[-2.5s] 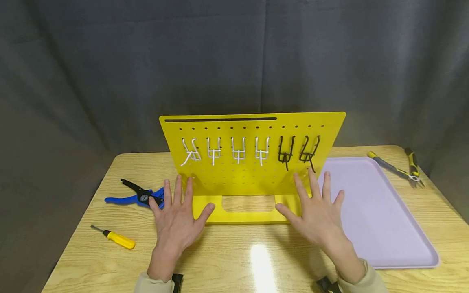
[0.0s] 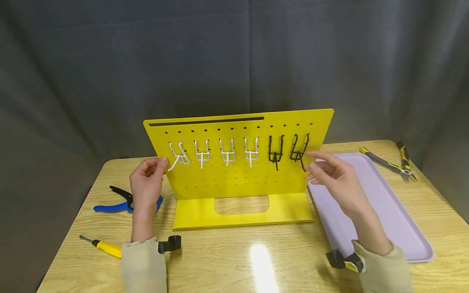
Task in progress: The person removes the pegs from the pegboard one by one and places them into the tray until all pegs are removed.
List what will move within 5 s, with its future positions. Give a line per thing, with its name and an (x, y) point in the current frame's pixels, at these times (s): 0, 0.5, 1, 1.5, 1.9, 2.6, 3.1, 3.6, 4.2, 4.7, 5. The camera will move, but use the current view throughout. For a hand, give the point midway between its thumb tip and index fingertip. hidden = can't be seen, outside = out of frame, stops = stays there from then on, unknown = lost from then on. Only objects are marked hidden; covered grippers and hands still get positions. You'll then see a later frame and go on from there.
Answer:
black metal peg hook: (298, 152) (298, 152) (298, 152) (307, 152) (327, 153) (339, 162) (330, 166) (325, 175) (321, 177) stops
right hand: (304, 162) (294, 166) (297, 166) (307, 167) (327, 166) (341, 163) (332, 161) (326, 163) (323, 162) (328, 157) (343, 144)

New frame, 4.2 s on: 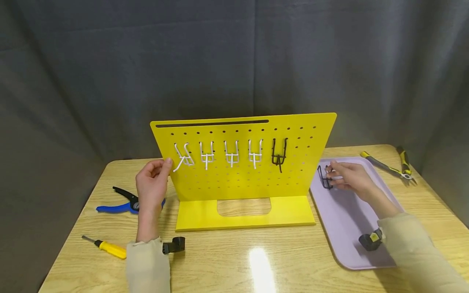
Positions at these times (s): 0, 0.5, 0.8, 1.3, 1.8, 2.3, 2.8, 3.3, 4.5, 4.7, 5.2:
right hand: (324, 166) (330, 160) (345, 147) (326, 153) (297, 169) (281, 166) (275, 168) (274, 168) (277, 168) (277, 169) (287, 173)

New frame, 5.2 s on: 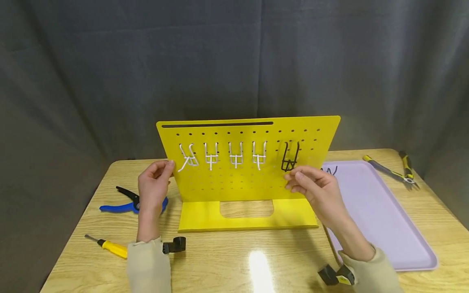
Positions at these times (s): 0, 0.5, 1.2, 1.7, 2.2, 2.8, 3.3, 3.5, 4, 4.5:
black metal peg hook: (289, 160) (308, 158) (335, 157) (355, 162) (351, 171) (350, 179) (346, 182) stops
right hand: (291, 174) (310, 170) (338, 167) (357, 164) (353, 165) (349, 167) (343, 167) (343, 166) (347, 164) (361, 147)

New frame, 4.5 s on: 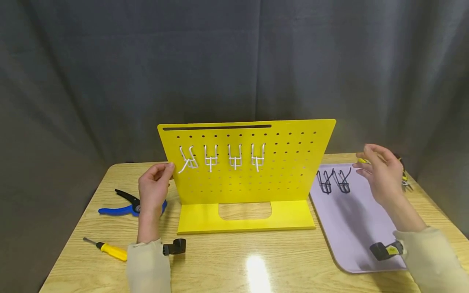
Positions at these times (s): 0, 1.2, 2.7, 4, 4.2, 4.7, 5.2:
white metal peg hook: (257, 158) (257, 158) (257, 159) (284, 174) (292, 177) (321, 186) (354, 193)
right hand: (356, 149) (267, 181) (252, 170) (287, 176) (297, 178) (326, 184) (356, 189)

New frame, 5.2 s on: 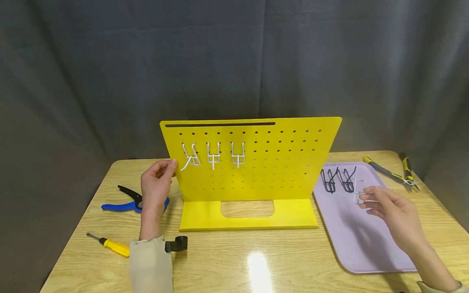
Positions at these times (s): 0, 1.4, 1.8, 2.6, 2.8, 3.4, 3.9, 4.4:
white metal peg hook: (359, 193) (375, 195) (372, 193) stops
right hand: (361, 189) (374, 183) (373, 182) (390, 161) (375, 157) (295, 181) (257, 173) (241, 162)

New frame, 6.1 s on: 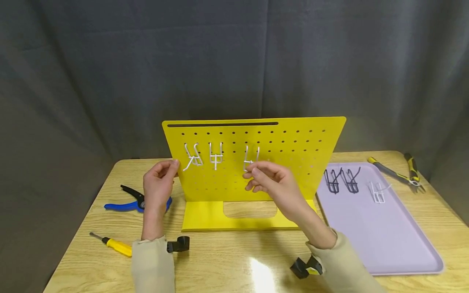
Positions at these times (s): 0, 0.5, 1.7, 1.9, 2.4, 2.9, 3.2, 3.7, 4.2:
white metal peg hook: (251, 161) (276, 171) (340, 197) (345, 201) (333, 207) (330, 205) stops
right hand: (249, 170) (274, 179) (333, 195) (339, 196) (334, 198) (328, 194) (325, 192) (328, 188) (323, 179)

